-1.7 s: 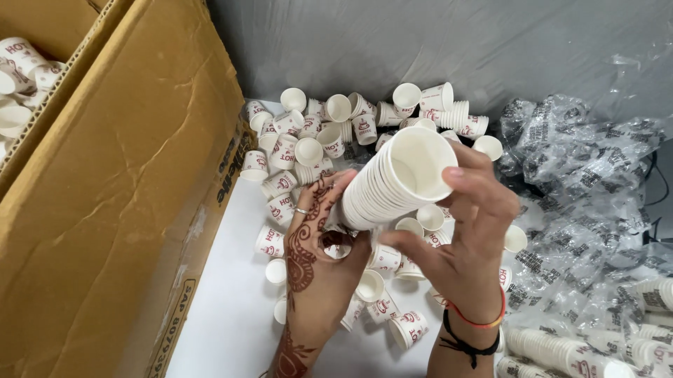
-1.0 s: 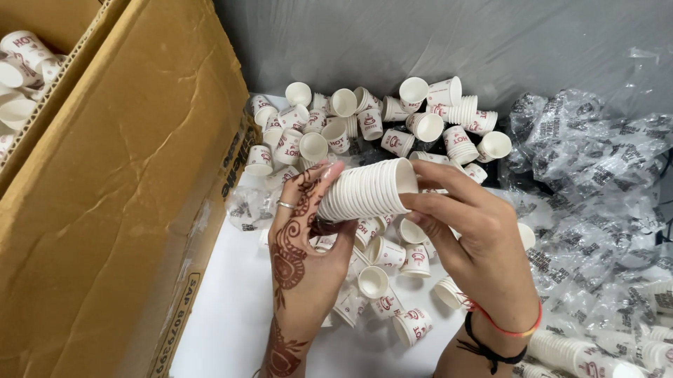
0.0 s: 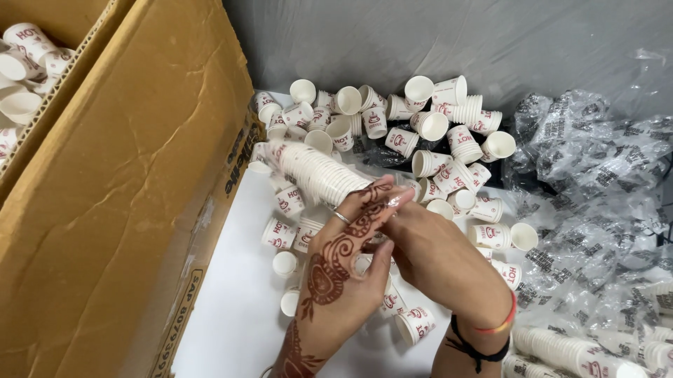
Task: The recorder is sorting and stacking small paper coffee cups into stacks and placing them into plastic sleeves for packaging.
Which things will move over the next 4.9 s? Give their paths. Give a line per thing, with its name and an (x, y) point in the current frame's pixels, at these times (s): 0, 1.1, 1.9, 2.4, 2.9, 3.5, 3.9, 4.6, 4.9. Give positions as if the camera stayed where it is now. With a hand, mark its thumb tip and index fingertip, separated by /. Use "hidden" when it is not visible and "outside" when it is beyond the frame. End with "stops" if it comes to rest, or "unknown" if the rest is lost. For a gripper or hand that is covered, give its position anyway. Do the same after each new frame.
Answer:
tall stack of white paper cups: (324, 178) (314, 164) (343, 222) (374, 256) (388, 248) (402, 257) (407, 261) (388, 287) (397, 279)
clear printed plastic sleeve: (321, 176) (316, 166) (346, 212) (374, 254) (390, 244) (407, 247) (414, 254) (388, 287) (397, 284)
left hand: (389, 244)/(406, 188) (365, 218)/(354, 187) (347, 214)/(332, 182) (363, 228)/(346, 226) (424, 265)/(402, 225) (433, 283)/(422, 256) (435, 287)/(404, 264) (430, 325)/(384, 248) (433, 298)/(398, 236)
right hand: (398, 247)/(376, 226) (364, 238)/(348, 201) (358, 232)/(364, 217) (390, 220)/(389, 217) (416, 228)/(421, 221) (430, 257)/(434, 251) (433, 222)/(460, 221) (410, 306)/(418, 294) (402, 280)/(420, 263)

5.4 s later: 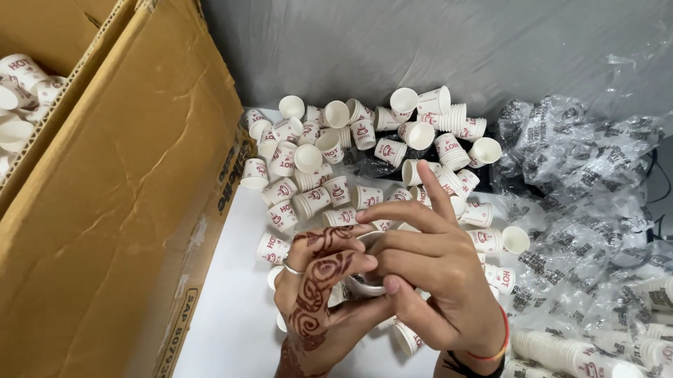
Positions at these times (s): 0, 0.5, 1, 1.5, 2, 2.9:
tall stack of white paper cups: (366, 268) (367, 269) (373, 246) (366, 247) (379, 256) (387, 236)
clear printed plastic sleeve: (366, 271) (365, 272) (373, 246) (366, 250) (379, 256) (401, 241)
left hand: (402, 292)/(368, 262) (404, 280)/(358, 244) (384, 271)/(380, 246) (391, 274)/(364, 227) (410, 277)/(404, 250) (297, 213)/(321, 189)
right hand: (391, 282)/(382, 279) (373, 282)/(371, 258) (372, 295)/(362, 269) (384, 286)/(387, 280) (385, 298)/(392, 283) (449, 334)/(475, 244)

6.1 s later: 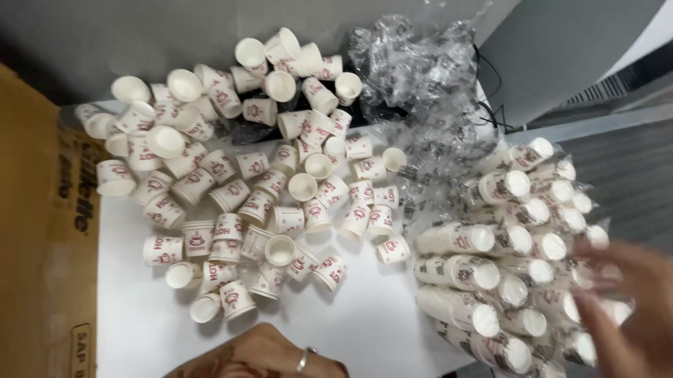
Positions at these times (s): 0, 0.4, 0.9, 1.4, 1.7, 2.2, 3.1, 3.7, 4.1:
short stack of printed paper cups: (297, 124) (297, 124) (297, 124) (287, 113) (294, 115) (268, 154) (171, 214) (182, 217) (215, 219)
short stack of printed paper cups: (166, 145) (166, 145) (166, 145) (166, 145) (166, 145) (166, 145) (161, 134) (226, 156) (223, 195)
left hand: (291, 316)/(318, 297) (241, 108)/(243, 110) (177, 112)/(182, 107) (219, 130)/(226, 123) (242, 137)/(243, 131) (271, 160)/(242, 123) (164, 216)/(105, 177) (184, 213)/(154, 191) (223, 214)/(193, 180)
right hand: (555, 283)/(563, 261) (258, 329)/(258, 323) (307, 118)/(311, 108) (278, 116)/(283, 99) (295, 108)/(295, 102) (276, 126)/(273, 119) (156, 175)/(155, 156) (244, 157)/(250, 158) (249, 193)/(248, 185)

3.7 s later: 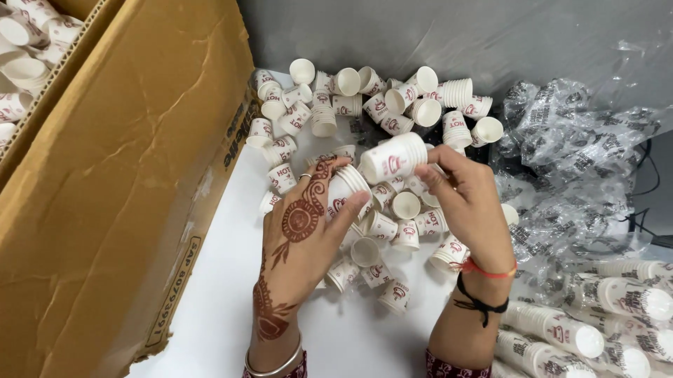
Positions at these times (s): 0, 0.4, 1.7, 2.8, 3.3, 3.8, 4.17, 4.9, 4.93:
short stack of printed paper cups: (339, 194) (363, 207) (316, 203) (315, 209) (355, 236) (327, 223) (342, 228) (347, 228) (347, 228)
short stack of printed paper cups: (393, 159) (384, 192) (335, 191) (333, 197) (373, 226) (340, 211) (354, 217) (361, 218) (361, 218)
stack of nested white paper cups: (323, 116) (323, 116) (323, 116) (369, 165) (398, 212) (355, 200) (371, 206) (381, 209) (381, 209)
left hand: (366, 197)/(344, 167) (394, 212)/(375, 171) (355, 206)/(327, 172) (360, 213)/(328, 157) (399, 248)/(396, 172) (362, 223)/(349, 179) (370, 229)/(358, 186) (378, 232)/(354, 203) (378, 231)/(353, 204)
right hand: (419, 168)/(420, 170) (413, 201)/(414, 194) (368, 213)/(367, 168) (397, 184)/(387, 185) (425, 225)/(424, 247) (440, 206)/(442, 172) (478, 234)/(483, 196) (454, 272)/(442, 197) (452, 269)/(443, 195)

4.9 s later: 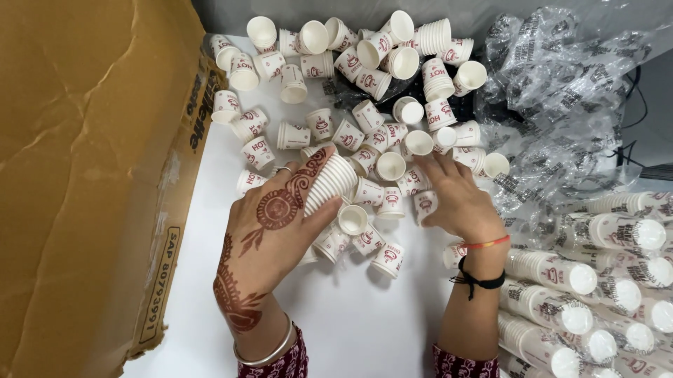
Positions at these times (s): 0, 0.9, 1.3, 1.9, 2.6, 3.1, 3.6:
short stack of printed paper cups: (308, 200) (311, 197) (338, 209) (355, 202) (321, 170) (336, 184) (347, 197)
short stack of printed paper cups: (322, 188) (324, 183) (355, 198) (372, 190) (333, 155) (349, 169) (364, 180)
stack of nested white paper cups: (336, 175) (337, 165) (370, 177) (398, 169) (353, 135) (373, 144) (385, 158)
white paper cup with red print: (414, 181) (395, 150) (399, 161) (402, 170) (352, 134) (372, 145) (387, 157)
white paper cup with red print: hidden hidden hidden (419, 128) (419, 128) (425, 118) (397, 148)
left hand: (340, 199)/(312, 173) (339, 194)/(315, 159) (376, 215)/(373, 157) (390, 206)/(388, 149) (350, 164)/(332, 125) (368, 182)/(357, 124) (383, 198)/(373, 130)
right hand: (429, 229)/(415, 154) (407, 183)/(396, 134) (407, 175)/(399, 121) (438, 138)/(437, 80) (433, 128)/(423, 102) (427, 133)/(427, 106) (412, 171)/(407, 152)

